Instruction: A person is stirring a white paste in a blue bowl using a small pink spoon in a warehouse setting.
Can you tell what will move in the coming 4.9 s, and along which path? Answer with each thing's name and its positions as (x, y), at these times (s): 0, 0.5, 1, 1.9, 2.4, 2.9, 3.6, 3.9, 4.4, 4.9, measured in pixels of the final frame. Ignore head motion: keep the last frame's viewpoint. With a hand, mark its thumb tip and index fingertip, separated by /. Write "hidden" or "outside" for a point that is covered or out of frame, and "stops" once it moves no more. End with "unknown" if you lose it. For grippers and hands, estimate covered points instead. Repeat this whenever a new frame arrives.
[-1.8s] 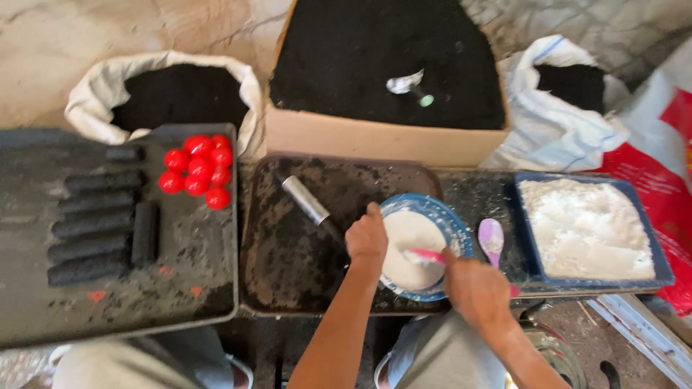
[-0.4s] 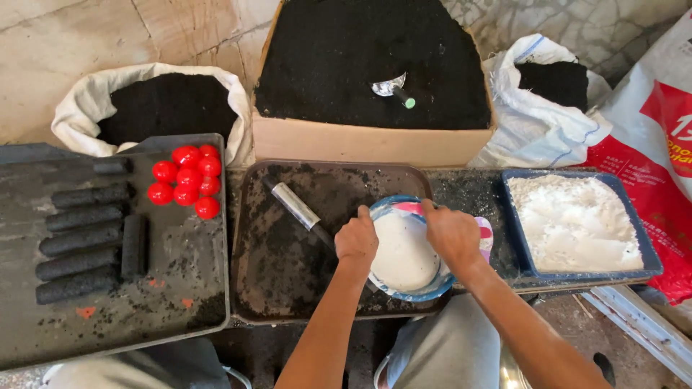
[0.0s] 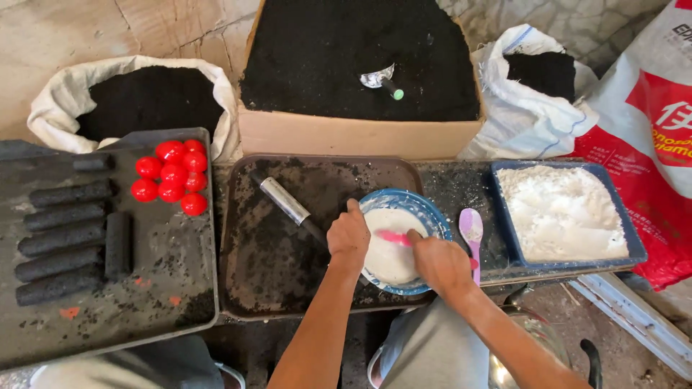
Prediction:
pink stirring spoon: (407, 240) (420, 213) (423, 253) (409, 243) (422, 230) (409, 245) (405, 222) (409, 254) (412, 210) (426, 253)
right hand: (426, 248)/(416, 244) (437, 220)/(427, 210) (443, 264)/(438, 261) (426, 253)/(417, 250) (440, 238)/(429, 228) (431, 252)/(418, 245) (426, 230)/(416, 222) (433, 263)/(417, 250) (430, 218)/(420, 209) (446, 263)/(439, 260)

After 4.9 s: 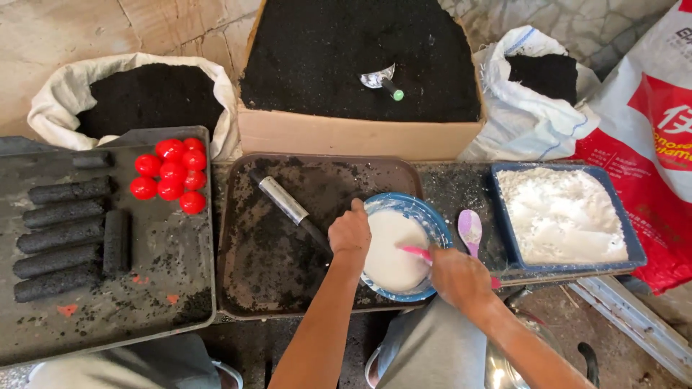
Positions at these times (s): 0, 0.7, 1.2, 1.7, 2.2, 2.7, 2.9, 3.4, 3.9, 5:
pink stirring spoon: (424, 254) (421, 225) (410, 265) (424, 219) (407, 252) (412, 268) (420, 224) (402, 255) (397, 276) (412, 230)
right hand: (444, 264)/(436, 261) (440, 238)/(434, 230) (432, 272)/(420, 261) (441, 228)/(431, 221) (428, 260)/(423, 263) (437, 269)/(424, 264) (437, 233)/(431, 222) (421, 253)/(412, 252) (418, 282)/(407, 273) (429, 242)/(421, 235)

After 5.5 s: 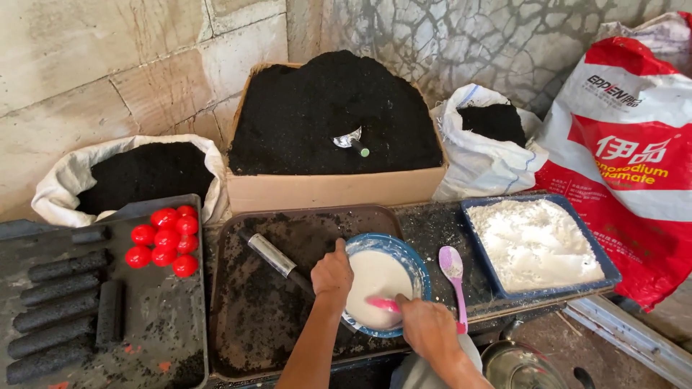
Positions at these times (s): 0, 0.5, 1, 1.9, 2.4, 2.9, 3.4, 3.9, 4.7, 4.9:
pink stirring spoon: (393, 306) (393, 258) (385, 302) (386, 284) (392, 295) (387, 281) (390, 297) (376, 282) (393, 272) (388, 276)
right hand: (415, 309)/(402, 302) (407, 258)/(405, 262) (410, 306)/(398, 301) (404, 285)/(395, 281) (417, 295)/(407, 301) (407, 290)/(401, 291) (408, 296)/(405, 301) (398, 282)/(383, 272) (414, 279)/(408, 272) (400, 276)/(400, 277)

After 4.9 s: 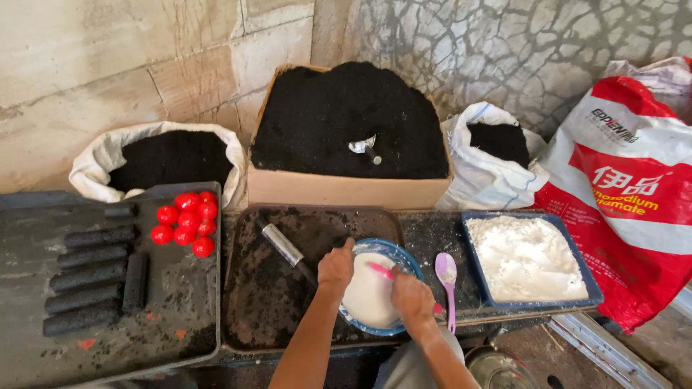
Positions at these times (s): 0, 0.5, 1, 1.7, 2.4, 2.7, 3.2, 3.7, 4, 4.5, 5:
pink stirring spoon: (388, 274) (374, 310) (383, 304) (381, 270) (402, 272) (399, 263) (384, 301) (402, 278) (406, 265) (385, 289) (398, 268)
left hand: (345, 259)/(350, 242) (351, 256)/(351, 242) (352, 253)/(350, 241) (344, 262)/(334, 243) (344, 265)/(338, 250) (345, 262)/(333, 246) (342, 262)/(334, 247) (344, 268)/(333, 250) (342, 272)/(328, 250) (342, 272)/(337, 262) (341, 274)/(327, 252)
right hand: (399, 275)/(399, 276) (397, 322)/(384, 309) (400, 314)/(391, 304) (394, 281)/(391, 276) (419, 279)/(414, 281) (409, 263)/(411, 269) (405, 311)/(393, 302) (415, 285)/(413, 284) (419, 276)/(418, 271) (393, 295)/(397, 289) (413, 281)/(408, 271)

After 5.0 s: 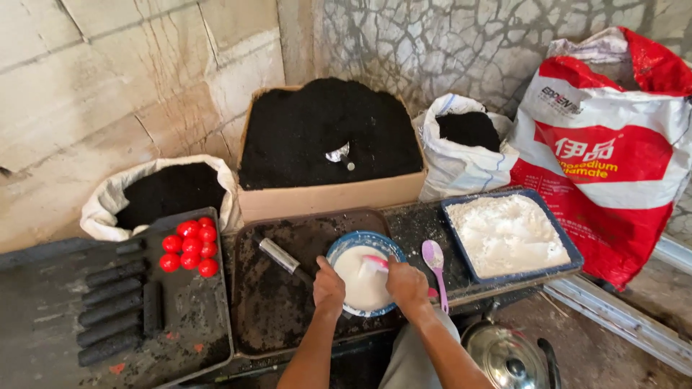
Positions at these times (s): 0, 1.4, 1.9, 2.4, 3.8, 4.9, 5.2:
pink stirring spoon: (383, 263) (385, 259) (375, 282) (382, 263) (367, 274) (366, 288) (381, 303)
left hand: (333, 275)/(318, 257) (328, 257)/(320, 251) (333, 277)/(321, 252) (336, 270)/(329, 250) (334, 264)/(334, 248) stops
right hand: (397, 271)/(393, 263) (397, 267)/(395, 262) (390, 286)/(384, 281) (397, 268)/(397, 271) (384, 279)/(376, 273) (382, 288)/(370, 280) (401, 299)/(387, 301)

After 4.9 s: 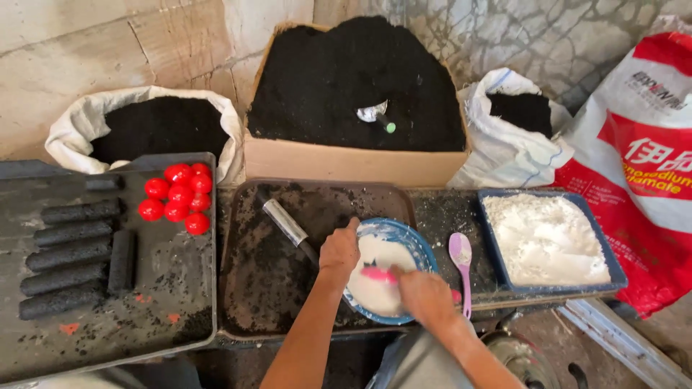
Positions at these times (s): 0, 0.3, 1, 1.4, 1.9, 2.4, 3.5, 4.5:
pink stirring spoon: (388, 277) (406, 299) (390, 277) (404, 298) (398, 257) (407, 302) (408, 292) (398, 304)
left hand: (347, 246)/(354, 226) (351, 245)/(356, 225) (349, 242)/(356, 227) (354, 240)/(358, 221) (354, 242)/(358, 221) (357, 243)/(359, 223) (361, 236)/(357, 228) (357, 237)/(352, 229)
right hand: (409, 281)/(395, 268) (434, 298)/(414, 297) (407, 277)/(399, 274) (432, 295)/(414, 291) (418, 268)/(410, 262) (429, 309)/(421, 310) (428, 300)/(422, 296) (417, 312)/(421, 316)

